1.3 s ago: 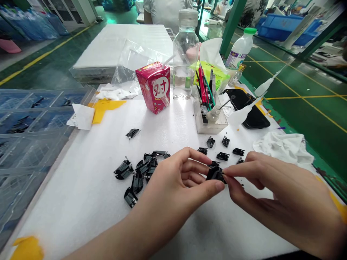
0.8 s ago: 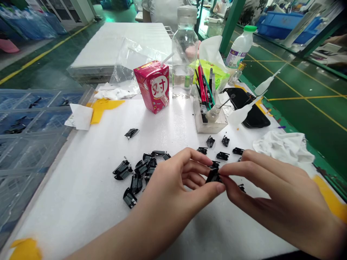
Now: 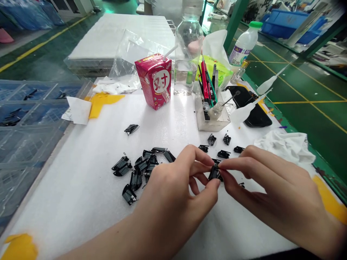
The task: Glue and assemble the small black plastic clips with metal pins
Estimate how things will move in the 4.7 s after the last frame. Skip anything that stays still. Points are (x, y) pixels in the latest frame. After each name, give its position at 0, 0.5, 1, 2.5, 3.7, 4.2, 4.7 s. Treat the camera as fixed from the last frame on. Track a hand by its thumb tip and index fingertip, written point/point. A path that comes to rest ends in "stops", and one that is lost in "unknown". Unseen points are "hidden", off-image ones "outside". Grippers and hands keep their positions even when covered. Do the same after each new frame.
small black plastic clip: (215, 172) (211, 176) (218, 168) (215, 176) (210, 166) (204, 159) (116, 112)
left hand: (218, 179)/(211, 171) (214, 177)/(208, 181) (225, 180)/(222, 160) (215, 175)/(214, 172) (211, 176)/(210, 165) (205, 163)/(200, 156) (120, 112)/(116, 113)
right hand: (228, 168)/(222, 171) (224, 169)/(214, 167) (239, 166)/(223, 161) (236, 179)/(219, 176) (227, 250)/(229, 257) (219, 229)/(217, 241) unknown

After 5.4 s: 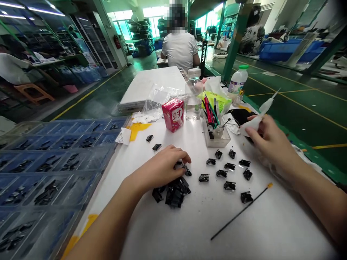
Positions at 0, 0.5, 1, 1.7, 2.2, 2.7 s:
small black plastic clip: (186, 170) (206, 168) (218, 171) (216, 170) (214, 169) (224, 178)
white glue squeeze bottle: (252, 126) (241, 159) (235, 168) (232, 167) (238, 159) (267, 172)
left hand: (186, 169)/(192, 168) (203, 168)/(204, 170) (223, 166)/(215, 166) (216, 165)/(224, 163) (228, 175)/(223, 159) (229, 181)/(229, 166)
right hand: (242, 127)/(246, 123) (240, 155)/(234, 150) (233, 168)/(226, 162) (233, 170)/(224, 163) (235, 159)/(232, 151) (269, 168)/(249, 174)

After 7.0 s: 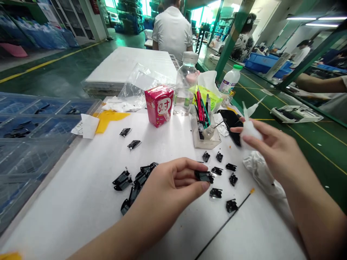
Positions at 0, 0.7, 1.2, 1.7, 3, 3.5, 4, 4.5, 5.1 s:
small black plastic clip: (203, 176) (183, 156) (169, 140) (175, 145) (177, 147) (176, 146) (183, 150) (199, 162) (202, 170)
black clip piece with metal pins: hidden (187, 188) (187, 188) (187, 188) (187, 188) (187, 184) (195, 178) (215, 179) (214, 180)
thin metal applicator rod: (219, 124) (213, 129) (214, 162) (207, 163) (213, 125) stops
left hand: (215, 183)/(209, 174) (196, 164)/(192, 155) (180, 146)/(176, 138) (186, 148)/(181, 142) (188, 151)/(183, 145) (187, 152)/(183, 144) (192, 154)/(190, 146) (209, 173)/(204, 160) (203, 176)/(211, 165)

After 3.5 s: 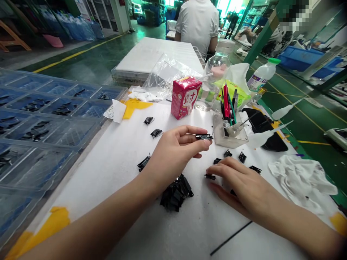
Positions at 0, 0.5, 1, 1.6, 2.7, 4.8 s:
small black plastic clip: (204, 136) (212, 142) (231, 156) (235, 164) (245, 177) (249, 175)
black clip piece with metal pins: (210, 176) (221, 172) (247, 175) (247, 175) stops
left hand: (217, 144)/(211, 135) (223, 146)/(218, 139) (244, 168)/(238, 154) (237, 170)/(246, 160) (234, 182)/(250, 176) (247, 189)/(246, 183)
right hand: (214, 179)/(206, 175) (233, 176)/(224, 178) (261, 175)/(245, 180) (258, 175)/(245, 176) (259, 177)/(252, 180) (257, 177)/(251, 178)

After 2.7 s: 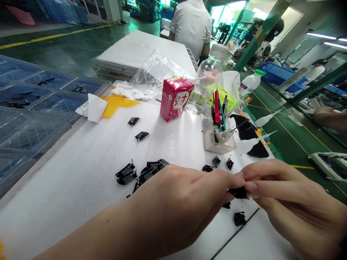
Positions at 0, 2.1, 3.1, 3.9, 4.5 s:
small black plastic clip: (237, 192) (241, 191) (233, 186) (227, 202) (213, 166)
black clip piece with metal pins: (241, 194) (245, 191) (244, 190) (236, 206) (222, 169)
left hand: (226, 199)/(243, 192) (240, 208)/(239, 202) (234, 191)/(240, 195) (234, 190)/(229, 196) (225, 168)/(219, 174)
right hand: (250, 190)/(245, 197) (248, 192)/(245, 196) (230, 196)/(228, 200) (248, 206)/(225, 205) outside

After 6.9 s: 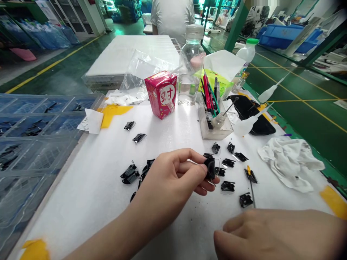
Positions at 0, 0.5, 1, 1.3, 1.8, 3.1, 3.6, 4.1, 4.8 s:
small black plastic clip: (210, 168) (202, 158) (222, 184) (209, 165) (204, 161) (204, 158) (206, 157) (218, 172) (218, 173)
black clip piece with metal pins: (211, 170) (203, 159) (224, 186) (211, 167) (205, 163) (205, 160) (207, 159) (219, 173) (218, 173)
black stick with orange tip: (253, 201) (251, 211) (247, 224) (243, 227) stops
left hand: (210, 167)/(210, 172) (202, 153)/(202, 158) (223, 177)/(224, 189) (209, 157)/(211, 171) (205, 152)/(207, 164) (206, 153)/(207, 158) (212, 160)/(210, 155) (220, 178)/(226, 174) (219, 180)/(220, 180)

